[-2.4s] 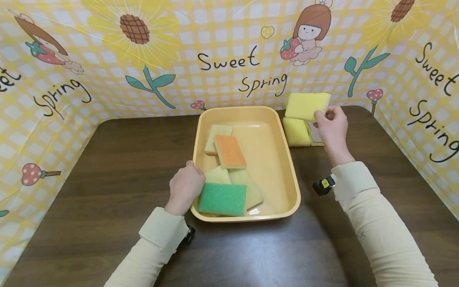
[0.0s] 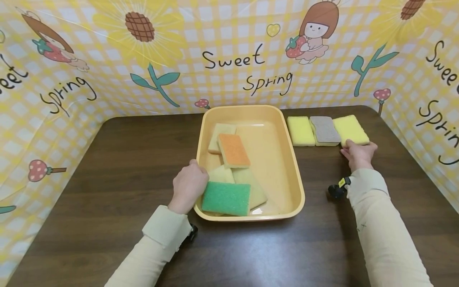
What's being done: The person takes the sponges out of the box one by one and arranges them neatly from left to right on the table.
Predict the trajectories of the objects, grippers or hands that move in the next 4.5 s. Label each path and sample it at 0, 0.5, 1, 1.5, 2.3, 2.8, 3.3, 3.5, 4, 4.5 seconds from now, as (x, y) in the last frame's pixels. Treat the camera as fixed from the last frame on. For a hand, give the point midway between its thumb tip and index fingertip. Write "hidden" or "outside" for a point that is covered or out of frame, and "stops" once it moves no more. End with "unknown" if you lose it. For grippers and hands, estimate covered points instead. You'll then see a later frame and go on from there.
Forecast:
right hand: (345, 141) (343, 142) (343, 142) (353, 139) (304, 110) (263, 139) (242, 173) (238, 179) (234, 185) (234, 189)

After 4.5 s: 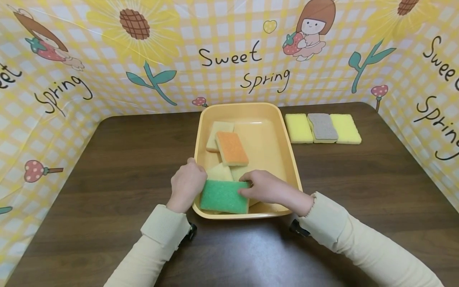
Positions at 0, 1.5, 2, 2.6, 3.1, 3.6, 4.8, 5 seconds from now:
green sponge: (224, 197) (234, 192) (245, 175) (267, 164) (284, 155) (307, 148) (306, 161) (306, 162)
right hand: (232, 188) (242, 181) (257, 174) (277, 167) (291, 162) (309, 157) (305, 170) (306, 170)

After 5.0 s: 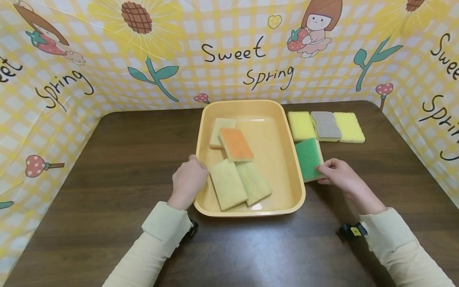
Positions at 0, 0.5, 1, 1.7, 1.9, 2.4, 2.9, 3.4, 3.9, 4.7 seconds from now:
right hand: (309, 169) (314, 171) (315, 171) (316, 170) (316, 169) (316, 169) (315, 169) (314, 167) (319, 148) (278, 127)

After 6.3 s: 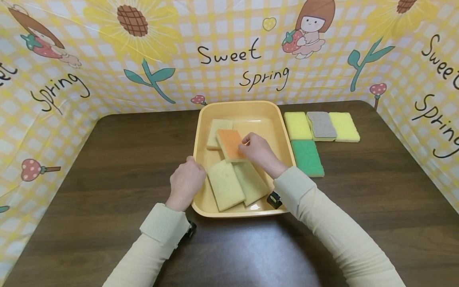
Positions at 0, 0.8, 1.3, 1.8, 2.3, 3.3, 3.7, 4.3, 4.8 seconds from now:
orange sponge: (232, 145) (232, 146) (231, 148) (230, 148) (230, 146) (232, 142) (237, 134) (255, 126) (272, 128)
right hand: (234, 144) (236, 153) (238, 155) (237, 156) (237, 155) (237, 149) (243, 142) (261, 138) (276, 137)

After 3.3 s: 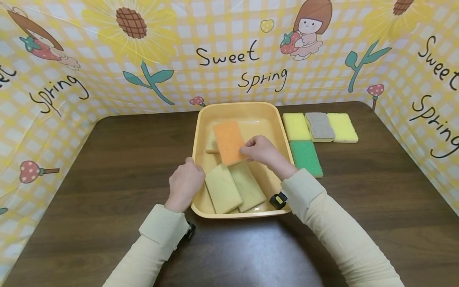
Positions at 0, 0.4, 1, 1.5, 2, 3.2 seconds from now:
orange sponge: (230, 143) (236, 135) (254, 127) (271, 129) (287, 135) (326, 146)
right hand: (236, 150) (242, 143) (259, 139) (274, 137) (289, 144) (330, 155)

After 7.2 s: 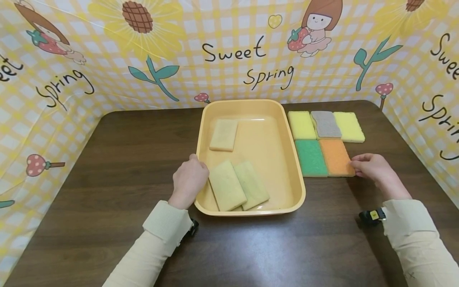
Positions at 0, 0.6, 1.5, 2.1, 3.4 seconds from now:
right hand: (342, 161) (332, 148) (269, 159) (243, 179) (230, 186)

